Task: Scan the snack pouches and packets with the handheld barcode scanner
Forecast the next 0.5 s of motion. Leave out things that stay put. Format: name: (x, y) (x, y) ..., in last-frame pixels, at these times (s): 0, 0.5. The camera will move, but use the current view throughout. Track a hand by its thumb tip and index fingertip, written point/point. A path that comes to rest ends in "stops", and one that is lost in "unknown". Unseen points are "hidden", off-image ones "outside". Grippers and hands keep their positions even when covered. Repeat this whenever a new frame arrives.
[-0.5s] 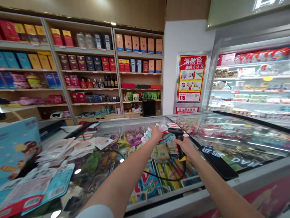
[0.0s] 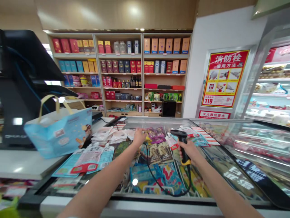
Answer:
black and yellow barcode scanner: (182, 142) (148, 147)
left hand: (146, 134)/(146, 131) (92, 155)/(85, 153)
right hand: (175, 142)/(180, 145) (143, 147)/(146, 151)

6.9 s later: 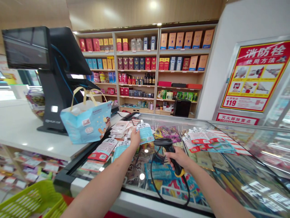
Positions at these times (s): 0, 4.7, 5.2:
black and yellow barcode scanner: (169, 150) (164, 147) (210, 142)
blue spouted pouch: (145, 133) (207, 134) hidden
blue spouted pouch: (121, 150) (145, 135) (183, 129)
left hand: (140, 130)/(140, 129) (139, 129)/(140, 130) (174, 125)/(173, 124)
right hand: (163, 154)/(167, 154) (159, 150)/(163, 151) (201, 141)/(205, 144)

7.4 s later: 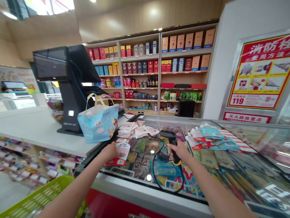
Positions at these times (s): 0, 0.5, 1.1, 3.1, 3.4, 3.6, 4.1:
black and yellow barcode scanner: (172, 142) (172, 143) (169, 147) (210, 135) (247, 134) (250, 139) (238, 141)
red and white spouted pouch: hidden (138, 137) (147, 130) (184, 126) (207, 126) stops
right hand: (166, 144)/(170, 146) (166, 145)/(170, 147) (164, 150)/(169, 150) (202, 135)/(205, 137) (234, 133)/(240, 137) (237, 137)/(243, 142) (227, 140)/(233, 145)

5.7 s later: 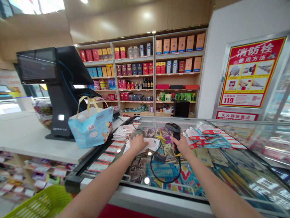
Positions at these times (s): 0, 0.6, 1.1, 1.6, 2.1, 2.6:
black and yellow barcode scanner: (175, 134) (175, 135) (173, 135) (174, 137) (172, 137) (163, 147)
flat whitish snack packet: (151, 144) (143, 135) (138, 145) (137, 140) (139, 136) (142, 134)
left hand: (147, 142)/(143, 139) (136, 131)/(137, 131) (139, 156)/(139, 143) (137, 142)/(128, 138) (136, 133)/(135, 134) (136, 131)/(137, 132)
right hand: (169, 137)/(174, 138) (169, 137)/(173, 137) (168, 139)/(172, 139) (167, 141)/(173, 141) (166, 140)/(171, 140) (158, 151)/(162, 150)

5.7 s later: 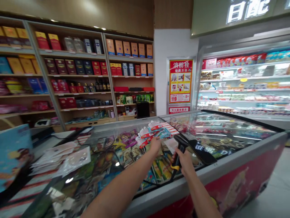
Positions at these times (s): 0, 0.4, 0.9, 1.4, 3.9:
black and yellow barcode scanner: (180, 148) (147, 149) (111, 146) (103, 159) (170, 145)
flat whitish snack packet: (76, 160) (76, 160) (79, 162) (77, 152) (163, 144)
left hand: (161, 140)/(161, 139) (110, 146)/(109, 143) (83, 164)/(72, 161) (68, 153)/(69, 155) (159, 142)/(158, 144)
right hand: (173, 147)/(178, 150) (140, 149)/(145, 152) (103, 150)/(111, 149) (94, 165)/(102, 164) (163, 144)/(167, 146)

